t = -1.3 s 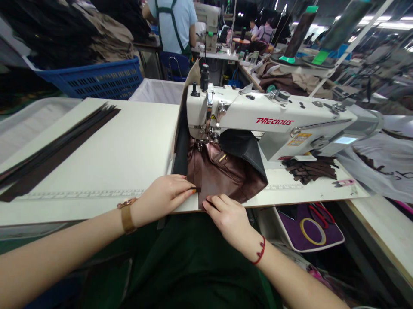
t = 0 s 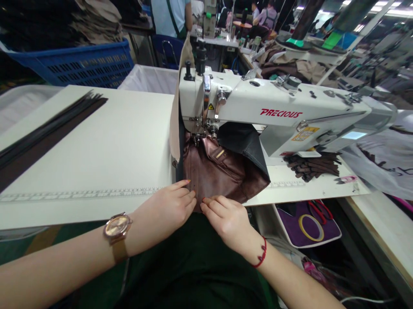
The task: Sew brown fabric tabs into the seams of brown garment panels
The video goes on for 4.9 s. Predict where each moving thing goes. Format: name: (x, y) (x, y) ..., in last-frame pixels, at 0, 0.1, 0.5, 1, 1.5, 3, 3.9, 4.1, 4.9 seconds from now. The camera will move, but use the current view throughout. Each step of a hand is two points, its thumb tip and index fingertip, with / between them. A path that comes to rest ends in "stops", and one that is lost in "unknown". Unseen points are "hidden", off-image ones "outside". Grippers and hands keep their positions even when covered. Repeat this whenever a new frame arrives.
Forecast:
black and beige garment panel with brown lining: (216, 165) (216, 163) (216, 164) (216, 165) (215, 165) (207, 145) stops
left hand: (190, 204)/(197, 201) (190, 204)/(198, 200) (188, 205)/(198, 200) (195, 202)/(200, 176) (194, 201)/(199, 177) (188, 162)/(197, 153) (188, 152)/(193, 151) (188, 163)/(195, 159) (190, 168)/(198, 161)
right hand: (207, 212)/(201, 206) (207, 213)/(201, 206) (203, 207)/(198, 198) (200, 211)/(196, 197) (196, 210)/(196, 195) (196, 165)/(197, 154) (200, 180)/(202, 163) (200, 181)/(202, 162) (197, 182)/(199, 163)

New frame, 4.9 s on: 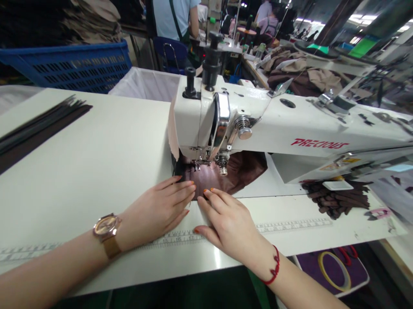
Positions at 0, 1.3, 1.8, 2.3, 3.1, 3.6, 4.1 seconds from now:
black and beige garment panel with brown lining: (210, 174) (186, 160) (182, 160) (162, 119) hidden hidden (153, 182)
small brown fabric tab: hidden hidden hidden hidden hidden (371, 196) (302, 234)
left hand: (188, 207)/(198, 195) (190, 182)/(197, 171) (189, 178)/(196, 171) (175, 170)/(178, 175) unknown
right hand: (197, 230)/(200, 198) (198, 189)/(201, 173) (198, 184)/(203, 175) (204, 177)/(202, 175) (288, 233)/(281, 225) (361, 207)/(358, 202) (340, 246)/(321, 236)

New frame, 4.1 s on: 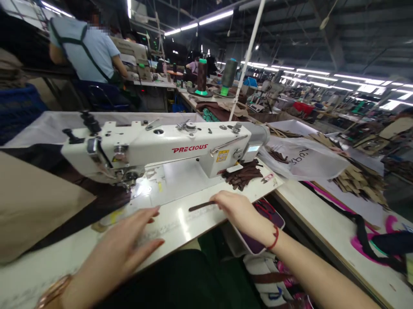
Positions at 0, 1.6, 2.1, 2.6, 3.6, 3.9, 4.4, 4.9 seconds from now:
black and beige garment panel with brown lining: (45, 202) hidden (2, 186) (1, 185) outside outside outside outside
small brown fabric tab: (204, 205) (78, 197) (82, 197) (82, 196) (85, 196) (86, 195) (84, 196) (72, 195)
right hand: (223, 202)/(215, 202) (126, 204)/(127, 203) (129, 203)/(126, 201) (128, 202)/(127, 198) (142, 185)/(144, 191) (146, 176)/(151, 188) (148, 181)/(148, 190) (123, 202)/(111, 195)

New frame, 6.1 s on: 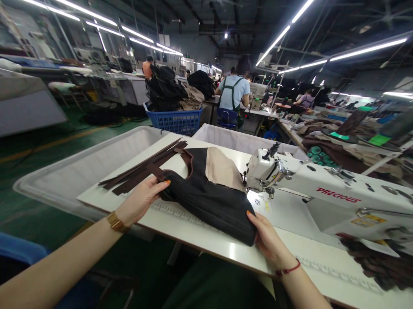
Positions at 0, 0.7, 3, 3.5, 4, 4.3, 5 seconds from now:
black and beige garment panel with brown lining: (206, 189) (211, 195) (210, 201) (217, 203) stops
left hand: (170, 183)/(172, 179) (155, 187)/(163, 185) (173, 247)/(188, 226) (164, 252)/(181, 228) (168, 259)/(179, 229) (164, 257)/(179, 229) (163, 260)/(179, 229)
right hand: (247, 212)/(240, 210) (253, 220)/(252, 214) (312, 279)/(288, 238) (193, 226)/(190, 219) stops

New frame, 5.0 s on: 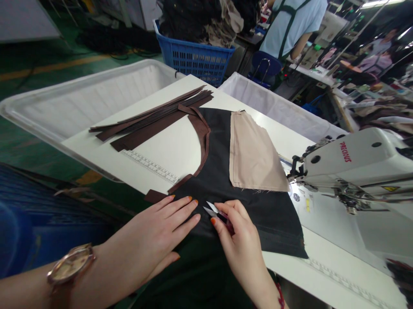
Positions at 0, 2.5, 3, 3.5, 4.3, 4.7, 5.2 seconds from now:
small thread snips: (217, 214) (412, 279) (412, 279) (412, 279) hidden hidden hidden
right hand: (219, 218)/(214, 207) outside outside outside outside outside outside

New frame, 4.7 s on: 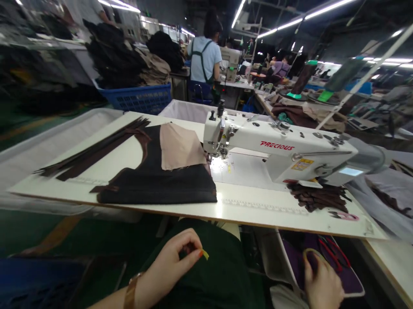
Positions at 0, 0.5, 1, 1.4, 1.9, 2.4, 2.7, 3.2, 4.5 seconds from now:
yellow tape roll: (315, 262) (305, 261) (305, 261) hidden hidden hidden hidden hidden hidden
small piece of yellow tape: (205, 254) (165, 224) (143, 209) (131, 197) (132, 183) (135, 183) (133, 184) (130, 183) (136, 185)
left hand: (201, 249)/(198, 254) (162, 221)/(161, 226) (139, 208)/(140, 212) (128, 193)/(128, 199) (130, 180)/(128, 184) (131, 183)/(128, 182) (127, 181)/(129, 180) (125, 185)/(131, 180) (114, 194)/(134, 185)
right hand: (308, 261)/(310, 254) (166, 230)/(168, 226) (147, 210)/(145, 215) (139, 194)/(138, 199) (141, 182)/(141, 186) (141, 183)/(142, 182) (147, 184)/(137, 183) (149, 189)/(134, 184) (151, 189)/(139, 187)

